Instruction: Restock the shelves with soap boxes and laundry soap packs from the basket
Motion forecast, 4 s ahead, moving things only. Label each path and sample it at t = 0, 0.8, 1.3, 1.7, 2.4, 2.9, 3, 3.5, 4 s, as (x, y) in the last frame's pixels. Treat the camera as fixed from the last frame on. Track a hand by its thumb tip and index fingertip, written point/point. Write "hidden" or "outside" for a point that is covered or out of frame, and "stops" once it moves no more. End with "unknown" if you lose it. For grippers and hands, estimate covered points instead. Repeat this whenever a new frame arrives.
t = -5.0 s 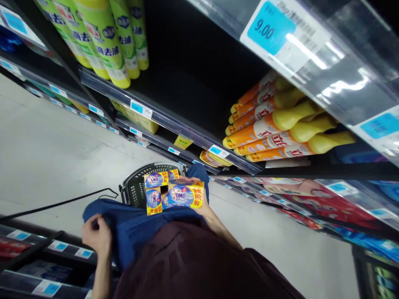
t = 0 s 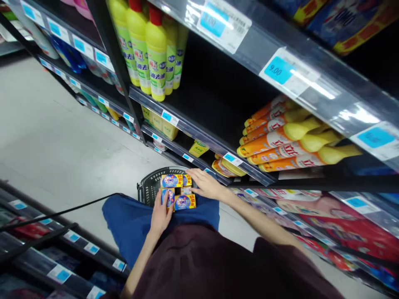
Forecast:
blue and yellow OMO soap pack: (171, 180) (189, 178) (180, 207) (180, 206) (176, 208) (176, 206) (176, 205) (182, 201) (186, 207)
left hand: (172, 204)/(167, 191) (172, 204)/(166, 190) (180, 214)/(173, 192) (177, 211)/(174, 195) (183, 211)/(181, 197) unknown
right hand: (188, 191)/(183, 174) (188, 188)/(192, 175) (185, 211)/(183, 198) (185, 212)/(185, 195) (176, 220)/(174, 190) (178, 224)/(171, 186) (179, 217)/(171, 185) (190, 207)/(187, 191) (192, 215)/(186, 196)

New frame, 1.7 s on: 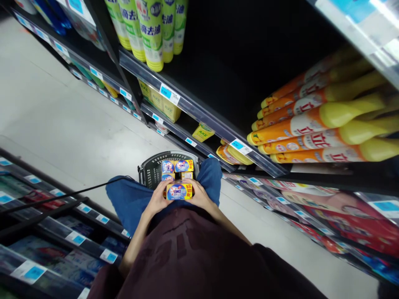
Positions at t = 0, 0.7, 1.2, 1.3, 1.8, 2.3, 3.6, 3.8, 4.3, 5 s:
blue and yellow OMO soap pack: (179, 192) (173, 195) (173, 195) (174, 192) (179, 189) (184, 195) outside hidden outside hidden
right hand: (183, 198)/(184, 181) (172, 208)/(171, 179) (173, 214)/(167, 175) (175, 206)/(167, 174) (188, 196)/(185, 179) (189, 204)/(184, 184) unknown

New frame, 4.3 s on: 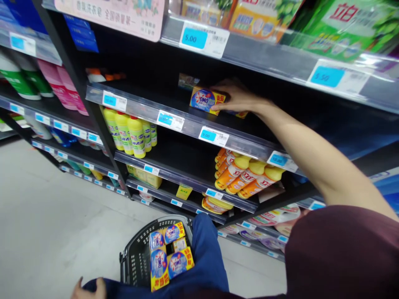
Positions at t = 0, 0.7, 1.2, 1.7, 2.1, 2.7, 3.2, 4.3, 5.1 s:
blue and yellow OMO soap pack: (208, 100) (210, 117) stops
blue and yellow OMO soap pack: (180, 262) (180, 262) (180, 263) (182, 263) (175, 261) (172, 261) (176, 259) (173, 250) (175, 245)
left hand: (99, 279)/(80, 270) (102, 273)/(87, 273) (105, 273)/(100, 268) (110, 269)/(108, 263) (173, 273)/(163, 247) (168, 268)/(161, 249) (185, 278)/(176, 249) (181, 262)/(172, 239) (167, 241)/(171, 236)
right hand: (210, 108)/(208, 91) (208, 199)/(191, 187) (186, 282)/(176, 252) (187, 268)/(180, 254) (184, 268)/(179, 256) (180, 271)/(184, 234) (184, 247)/(178, 236) (182, 261)/(180, 232) (173, 264)/(178, 241)

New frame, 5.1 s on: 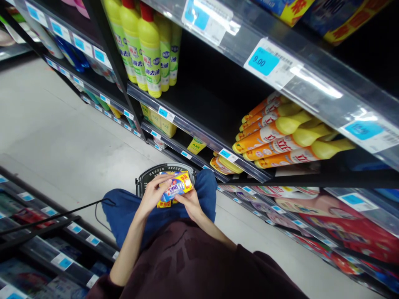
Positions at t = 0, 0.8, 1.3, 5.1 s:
blue and yellow OMO soap pack: (178, 185) (180, 188) (179, 189) (340, 19)
left hand: (172, 180)/(175, 177) (172, 188)/(172, 175) (168, 180)/(172, 181) (159, 194)/(161, 188)
right hand: (174, 197)/(181, 183) (190, 186)/(187, 181) (191, 183)/(185, 186) unknown

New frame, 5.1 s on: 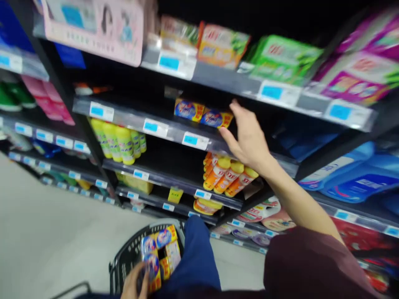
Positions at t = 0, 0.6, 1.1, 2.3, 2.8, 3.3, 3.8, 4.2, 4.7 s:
blue and yellow OMO soap pack: (152, 271) (153, 271) (154, 268) (167, 278) (173, 257) (179, 259) (162, 252) (173, 254) (175, 258)
left hand: (146, 270)/(148, 260) (148, 283)/(142, 270) (162, 280)/(152, 253) (165, 291)/(164, 271) (175, 271)/(164, 267) (180, 276)/(160, 249) (176, 262)/(144, 252) (173, 266)/(155, 257) (173, 270)/(156, 259)
right hand: (223, 130)/(229, 103) (189, 261)/(181, 253) (187, 282)/(183, 271) (176, 279)/(167, 254) (177, 243)/(163, 251) unknown

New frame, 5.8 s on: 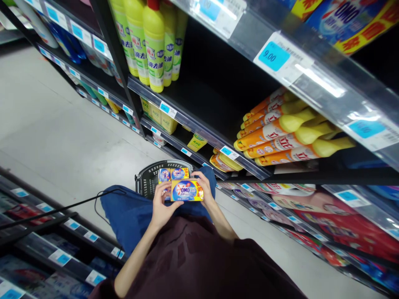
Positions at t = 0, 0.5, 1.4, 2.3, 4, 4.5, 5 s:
blue and yellow OMO soap pack: (186, 190) (178, 190) (174, 193) (172, 196) outside outside outside
left hand: (182, 199)/(171, 186) (168, 188)/(165, 179) (165, 196)/(159, 181) (161, 199)/(157, 183) unknown
right hand: (196, 178)/(192, 176) (192, 176)/(178, 183) (189, 184)/(177, 183) (186, 197)/(178, 183) outside outside outside

